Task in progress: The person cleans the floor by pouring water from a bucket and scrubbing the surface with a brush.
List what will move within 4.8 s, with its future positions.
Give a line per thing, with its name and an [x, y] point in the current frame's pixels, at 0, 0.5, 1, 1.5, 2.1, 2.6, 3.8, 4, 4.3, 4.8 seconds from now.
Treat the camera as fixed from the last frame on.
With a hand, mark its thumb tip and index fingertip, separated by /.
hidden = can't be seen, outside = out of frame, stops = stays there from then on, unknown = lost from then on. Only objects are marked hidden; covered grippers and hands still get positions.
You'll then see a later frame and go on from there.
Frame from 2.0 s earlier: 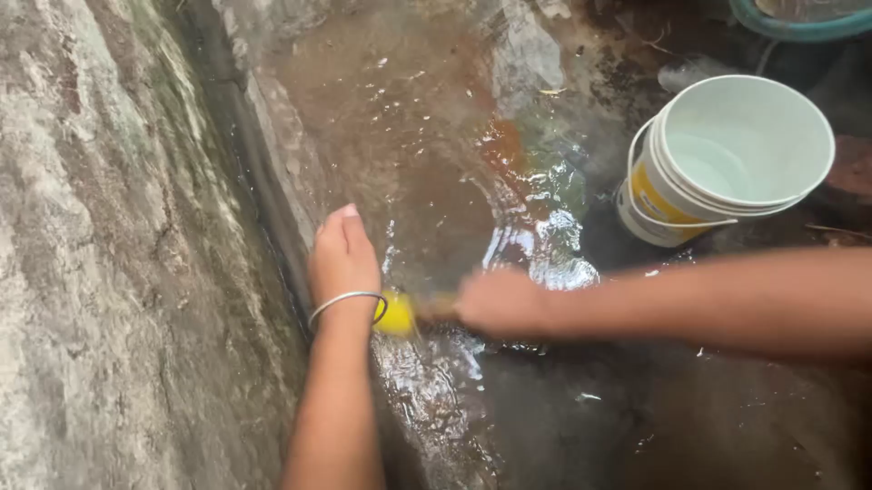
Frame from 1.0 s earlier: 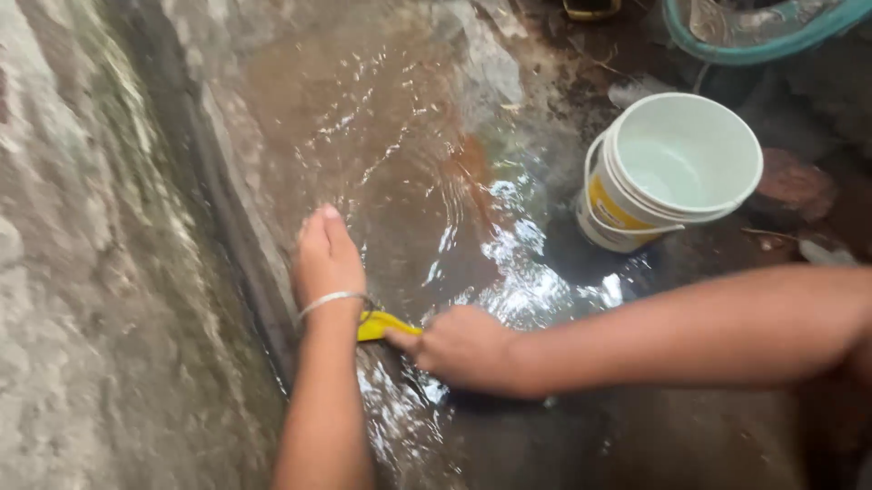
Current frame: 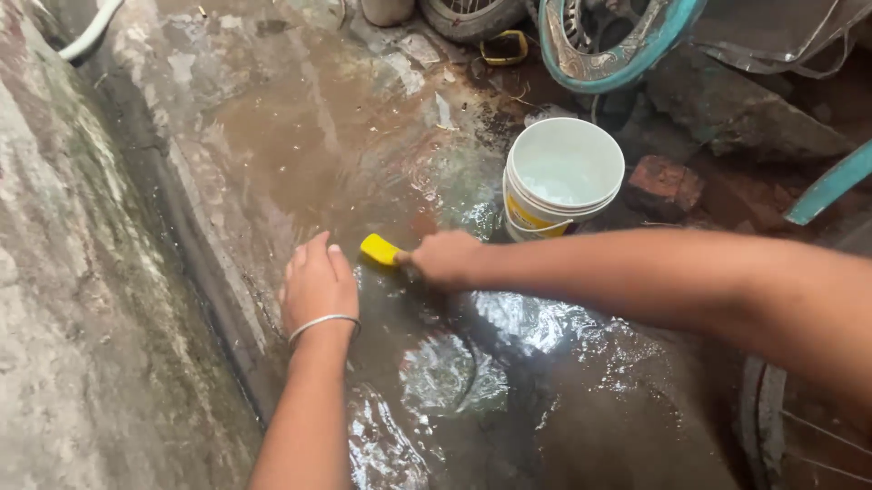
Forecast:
yellow scrub brush: [392, 255] [306, 285] [323, 301] [340, 318] [440, 304] [448, 347] [448, 347] [448, 347] [448, 347] [399, 282]
white paint bucket with yellow label: [561, 178] [561, 178] [561, 178] [561, 178] [561, 178] [617, 175] [613, 252] [638, 217] [575, 243] [575, 243]
left hand: [335, 249]/[325, 234] [254, 249]/[257, 239] [259, 230]/[266, 221] [258, 214]/[266, 206] [400, 322]/[381, 316] [427, 338]/[435, 327] [386, 331]/[381, 306] [388, 348]/[394, 311] [383, 358]/[393, 354] [327, 393]/[336, 383]
right hand: [427, 271]/[395, 261] [356, 293]/[330, 288] [318, 329]/[323, 301] [348, 342]/[340, 323] [450, 318]/[417, 270] [622, 227]/[601, 185] [625, 267]/[584, 244] [612, 236]/[592, 198] [466, 358]/[460, 307] [412, 310]/[401, 267]

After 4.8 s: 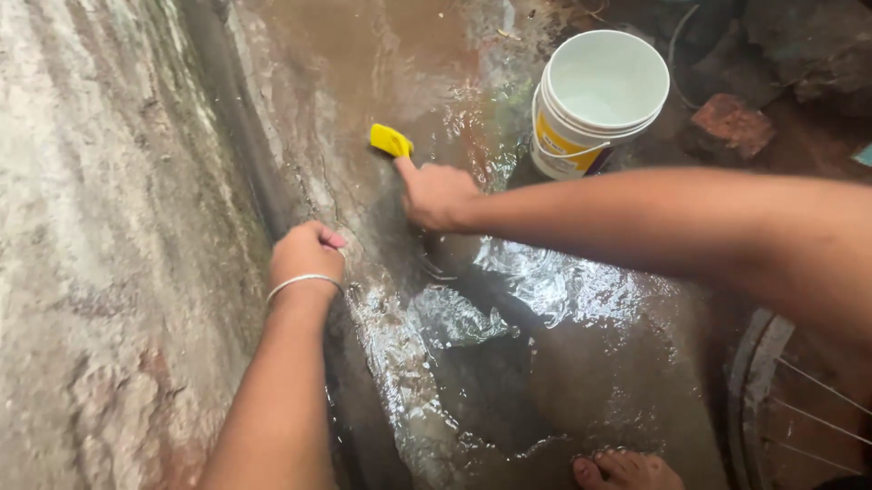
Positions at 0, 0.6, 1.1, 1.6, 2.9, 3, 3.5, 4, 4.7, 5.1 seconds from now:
yellow scrub brush: [399, 150] hidden hidden [322, 322] [442, 117] [425, 149] [398, 180] [381, 177] [295, 55] [303, 89]
left hand: [327, 250]/[336, 244] [312, 248]/[296, 238] [286, 237]/[281, 234] [289, 230]/[284, 219] [374, 157]/[370, 133] [368, 148]/[369, 113] [370, 154]/[382, 119] [352, 125]/[347, 93] [315, 133]/[294, 116] [325, 139]/[306, 127]
right hand: [409, 195]/[406, 157] [349, 268]/[355, 263] [344, 279]/[349, 269] [373, 337]/[378, 328] [443, 163]/[442, 164] [416, 192]/[418, 188] [427, 214]/[407, 205] [424, 212]/[405, 207] [324, 84]/[321, 82] [351, 131]/[346, 121]

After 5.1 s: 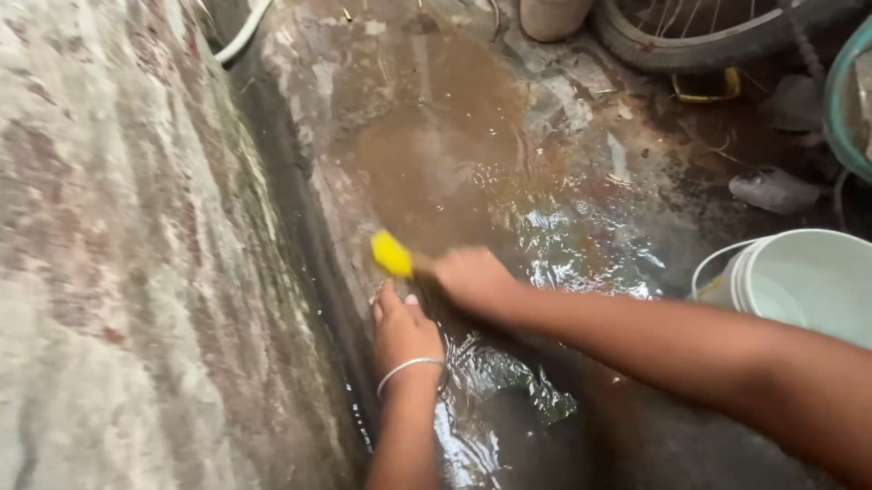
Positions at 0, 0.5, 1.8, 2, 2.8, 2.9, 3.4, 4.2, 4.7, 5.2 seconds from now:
yellow scrub brush: [398, 259] [379, 239] [453, 357] [397, 214] [466, 379] [480, 378] [544, 323] [591, 331] [700, 371] [632, 348]
white paint bucket with yellow label: [797, 282] [797, 282] [797, 282] [797, 282] [797, 282] [797, 282] [797, 282] [810, 301] outside outside
left hand: [411, 301]/[387, 282] [414, 296]/[395, 280] [408, 300]/[383, 290] [407, 297]/[384, 289] [435, 305]/[406, 291] [447, 309]/[418, 295] [516, 310]/[493, 325] [591, 305]/[604, 318] [726, 360]/[722, 361] [661, 347]/[660, 339]
right hand: [439, 285]/[432, 272] [417, 262]/[416, 254] [468, 360]/[449, 351] [425, 234]/[423, 233] [493, 392]/[470, 384] [530, 396]/[497, 384] [577, 363]/[547, 327] [830, 387]/[811, 360] outside [744, 370]/[738, 371]

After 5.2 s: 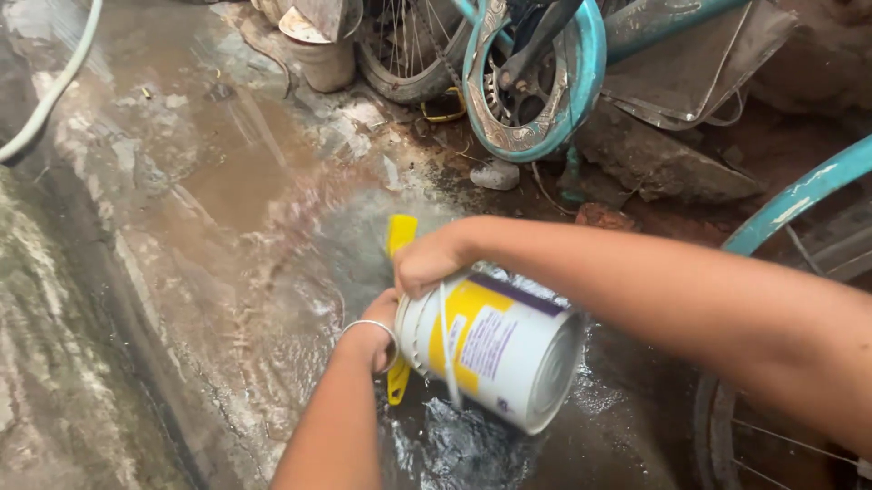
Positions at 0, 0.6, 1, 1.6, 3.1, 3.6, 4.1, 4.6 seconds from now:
yellow scrub brush: [401, 306] [351, 311] [343, 274] [380, 170] [269, 133] [297, 128] [308, 143] [299, 111]
white paint bucket with yellow label: [488, 346] [469, 228] [489, 205] [489, 205] [489, 205] [295, 127] [306, 133] [323, 126]
left hand: [417, 299]/[422, 294] [351, 293]/[357, 290] [349, 272]/[358, 270] [428, 257]/[400, 195] [310, 195]/[290, 179] [291, 174]/[291, 173] [311, 171]/[310, 174] [328, 163]/[327, 158]
right hand: [427, 297]/[431, 299] [443, 267]/[443, 252] [383, 311]/[369, 269] [391, 186]/[404, 179] [295, 148]/[294, 136] [316, 145]/[319, 143] [326, 155]/[327, 149] [316, 118]/[319, 111]

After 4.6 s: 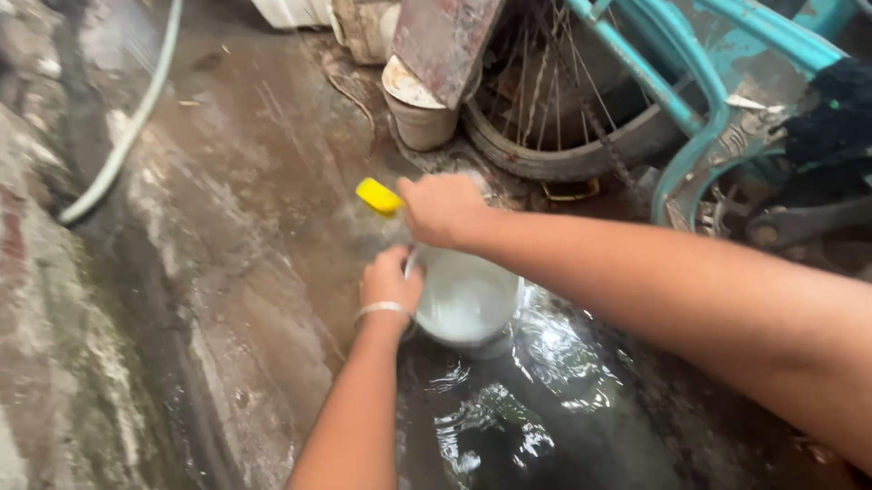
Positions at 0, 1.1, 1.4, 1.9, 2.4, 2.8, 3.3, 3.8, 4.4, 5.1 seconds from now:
yellow scrub brush: [390, 201] [320, 376] [312, 384] [291, 369] [268, 358] [235, 272] [263, 283] [273, 277] [251, 272] [279, 319]
white paint bucket with yellow label: [466, 297] [425, 224] stops
left hand: [419, 265]/[415, 252] [246, 368]/[239, 335] [239, 364]/[240, 336] [214, 353]/[222, 343] [202, 349]/[211, 338] [226, 351]/[226, 335] [215, 343]/[206, 324] [235, 343]/[225, 330] [238, 348]/[232, 336] [218, 346]/[219, 331]
right hand: [412, 213]/[413, 199] [370, 357]/[343, 365] [353, 383]/[330, 381] [342, 369]/[328, 365] [322, 367]/[318, 361] [267, 280]/[272, 282] [302, 288]/[293, 286] [318, 284]/[326, 282] [276, 278]/[267, 277] [305, 332]/[308, 324]

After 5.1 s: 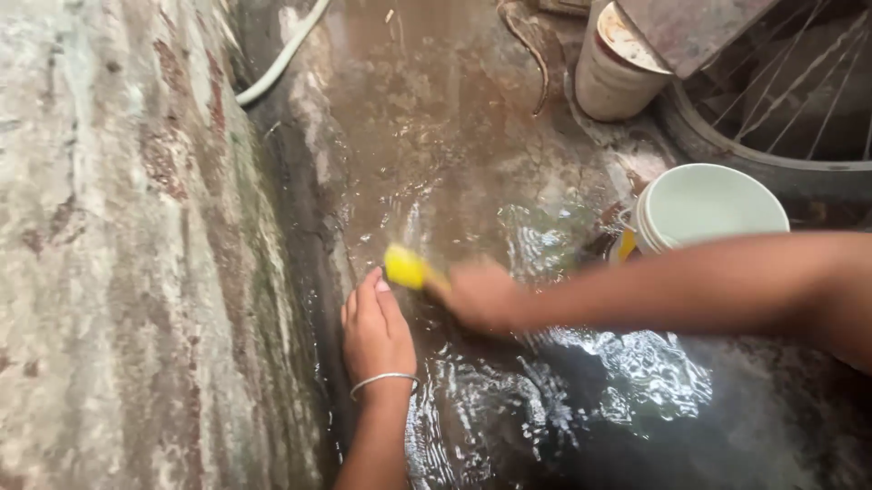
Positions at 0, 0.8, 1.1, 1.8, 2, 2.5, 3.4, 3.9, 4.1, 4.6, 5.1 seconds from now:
yellow scrub brush: [417, 272] [388, 308] outside [506, 440] [539, 240] [575, 253] [437, 239] [453, 190] [503, 150] [524, 123] [553, 137]
white paint bucket with yellow label: [706, 211] [706, 211] [706, 211] [706, 211] [706, 211] [706, 211] [706, 211] [706, 211] [706, 211] [706, 211] [764, 221]
left hand: [379, 284]/[375, 268] [357, 284]/[355, 267] [351, 287]/[353, 271] [428, 283]/[418, 265] [478, 296]/[466, 280] [503, 294]/[486, 278] [444, 262]/[438, 189] [432, 175]/[423, 140] [486, 180]/[471, 167] [588, 218]/[579, 224] [645, 195]/[631, 197]
right hand: [441, 294]/[441, 286] [446, 337]/[445, 329] [385, 267]/[389, 264] [571, 431]/[575, 422] [565, 266]/[555, 261] [580, 272]/[587, 277] [449, 283]/[445, 280] [477, 206]/[476, 206] [525, 175]/[524, 175] [554, 156]/[548, 153] [576, 157]/[569, 150]

